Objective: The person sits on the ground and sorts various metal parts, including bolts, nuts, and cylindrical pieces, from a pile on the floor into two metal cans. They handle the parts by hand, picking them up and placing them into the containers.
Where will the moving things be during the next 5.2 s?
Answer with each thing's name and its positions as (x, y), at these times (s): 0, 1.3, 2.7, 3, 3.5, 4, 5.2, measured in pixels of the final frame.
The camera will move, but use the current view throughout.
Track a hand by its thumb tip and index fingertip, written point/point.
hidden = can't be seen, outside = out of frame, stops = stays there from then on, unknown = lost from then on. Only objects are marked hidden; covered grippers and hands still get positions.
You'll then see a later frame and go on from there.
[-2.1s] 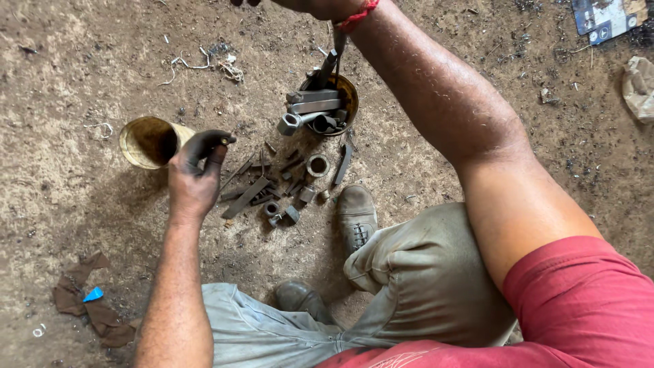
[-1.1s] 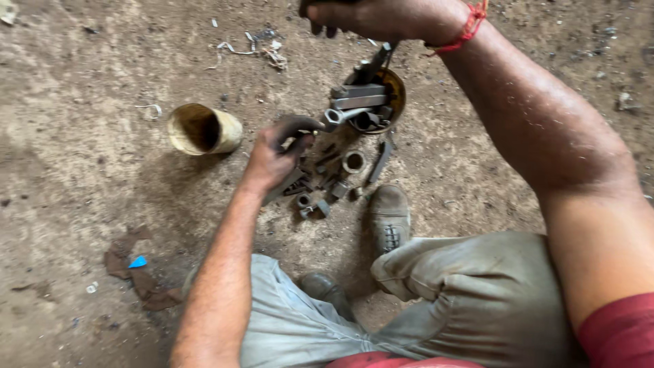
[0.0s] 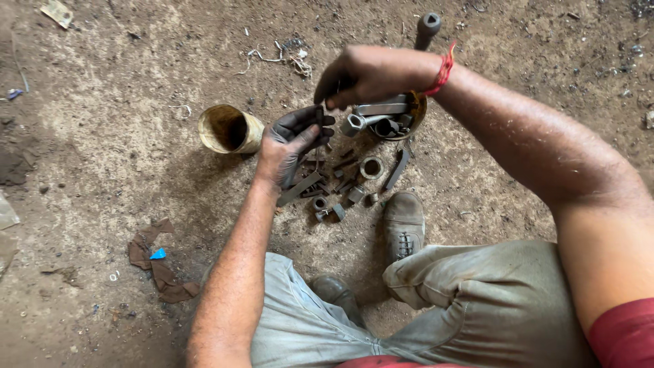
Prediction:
small brass fitting: (324, 109) (307, 110) (314, 120) stops
left hand: (315, 127)/(315, 106) (306, 124)/(307, 116) (302, 125)/(305, 117) stops
right hand: (332, 105)/(321, 98) (321, 113)/(306, 101) (322, 113)/(311, 112) (322, 114)/(311, 115) (322, 115)/(311, 115) (321, 115)/(310, 115) (320, 121)/(310, 119)

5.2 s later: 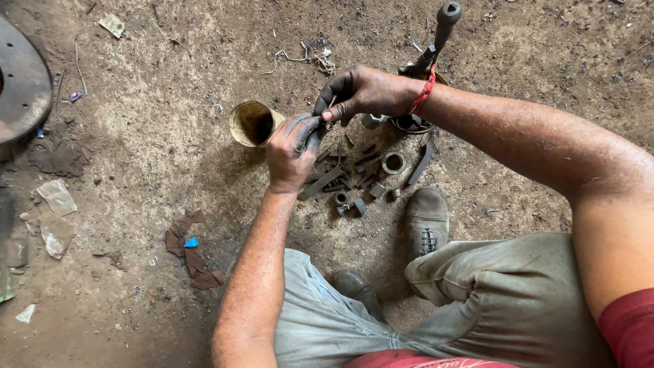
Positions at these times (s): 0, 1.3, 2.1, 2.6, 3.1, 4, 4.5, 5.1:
cream metal can: (253, 124) (253, 124) (253, 124) (241, 120) (251, 132) (276, 134) (276, 136) (265, 129)
left hand: (319, 129)/(317, 118) (330, 130)/(325, 122) (205, 116)/(213, 115) (260, 122)/(265, 122) (233, 128)/(221, 131) (271, 147)/(262, 143) (268, 144)/(259, 143) (260, 144)/(257, 150)
right hand: (328, 118)/(319, 116) (331, 114)/(322, 116) (344, 114)/(337, 119) (351, 153)/(354, 148) (389, 202)/(364, 202) (380, 199)/(364, 186) (383, 190)/(373, 182) (379, 188)/(374, 180)

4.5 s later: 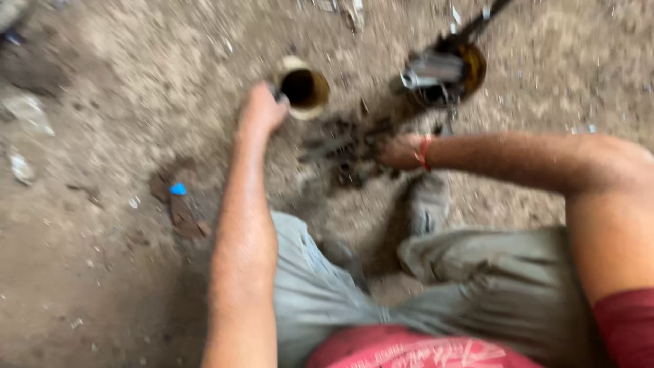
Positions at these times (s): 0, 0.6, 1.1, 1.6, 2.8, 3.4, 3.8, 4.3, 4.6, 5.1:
cream metal can: (300, 88) (288, 77) (294, 84) (282, 81) (284, 89) (284, 91) (287, 95) stops
flat steel bar: (327, 149) (327, 149) (327, 149) (327, 149) (297, 80) (283, 94) stops
bunch of dark steel bars: (375, 129) (375, 129) (375, 129) (375, 129) (375, 129) hidden hidden hidden hidden (359, 130)
left hand: (284, 97)/(274, 93) (274, 94)/(268, 101) (280, 100)/(274, 106) (269, 91)/(263, 99) (273, 97)/(268, 104) (265, 99)/(262, 101) (267, 101)/(262, 98) (269, 110)/(262, 99) stops
right hand: (392, 167)/(382, 157) (388, 165)/(384, 156) (349, 144)/(365, 152) (331, 146)/(331, 137) (304, 89)/(302, 84) (381, 125)/(363, 124) (370, 136)/(362, 122) (383, 121)/(369, 112) (367, 125)/(363, 120) (366, 137)/(368, 131)

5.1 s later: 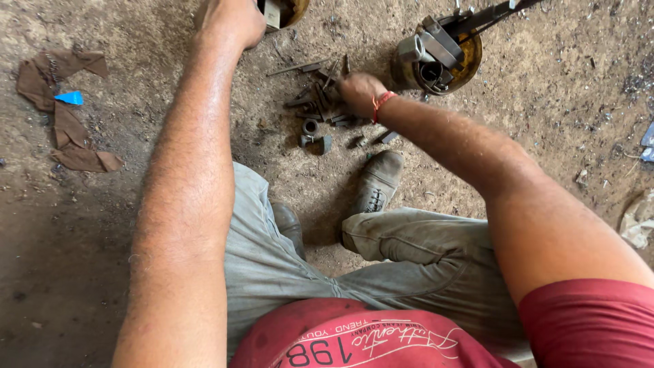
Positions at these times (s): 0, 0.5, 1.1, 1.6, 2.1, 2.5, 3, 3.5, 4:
cream metal can: (283, 11) outside outside outside outside outside outside outside outside
bunch of dark steel bars: (339, 90) (334, 86) outside outside hidden hidden hidden hidden hidden
bunch of short metal bits: hidden hidden (321, 87) (321, 87) (302, 79) (308, 67) hidden hidden hidden
small pointed metal piece: (345, 64) (345, 64) (345, 64) (345, 64) (345, 64) (345, 64) (341, 46) (335, 25) outside
left hand: (254, 23)/(245, 4) (260, 21)/(252, 15) (247, 13)/(241, 13) (255, 17)/(244, 17) outside/(250, 0) outside/(243, 5) (249, 22)/(242, 14) (251, 15)/(245, 11) (241, 10)/(240, 5)
right hand: (346, 101)/(349, 94) (334, 103)/(339, 96) (306, 1)/outside (338, 74)/(323, 61) (308, 91)/(297, 79) (307, 69)/(302, 64) (346, 58)/(354, 48) (333, 36)/(339, 34) outside

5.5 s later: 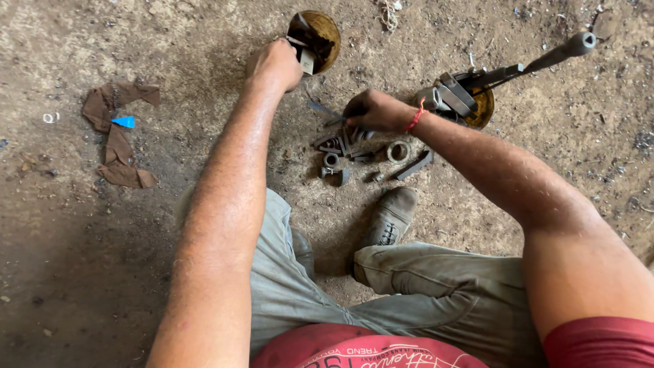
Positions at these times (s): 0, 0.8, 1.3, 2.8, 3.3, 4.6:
cream metal can: (314, 41) (311, 48) (314, 50) (316, 61) (315, 55) (315, 41)
thin metal rod: (335, 118) (387, 50) (387, 50) (387, 50) (387, 50) hidden
bunch of dark bolts: (342, 142) (342, 142) (342, 142) (343, 142) (351, 133) (350, 122)
right hand: (350, 116)/(348, 114) (337, 117)/(335, 112) (358, 121)/(352, 112) (363, 125)/(340, 118) (345, 118)/(346, 129) (346, 106)/(343, 114)

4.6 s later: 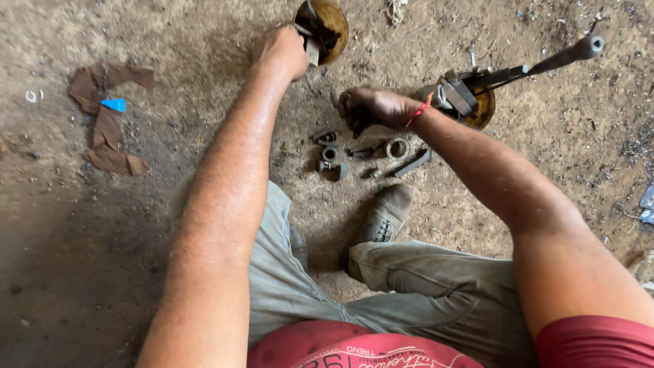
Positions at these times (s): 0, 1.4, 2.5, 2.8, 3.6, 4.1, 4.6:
cream metal can: (321, 31) (330, 31) (326, 46) (324, 44) (322, 43) (312, 50) hidden
dark tapered metal bits: (326, 139) hidden (324, 125) (328, 124) (319, 106) hidden hidden
left hand: (295, 62)/(292, 54) (311, 42)/(299, 43) (303, 41)/(293, 44) (298, 57)/(292, 49) (306, 52)/(297, 53) (294, 50)/(289, 44) (292, 59)/(285, 53)
right hand: (348, 100)/(344, 108) (311, 111)/(298, 97) (341, 138)/(318, 131) (337, 136)/(326, 128) (316, 132)/(316, 131) unknown

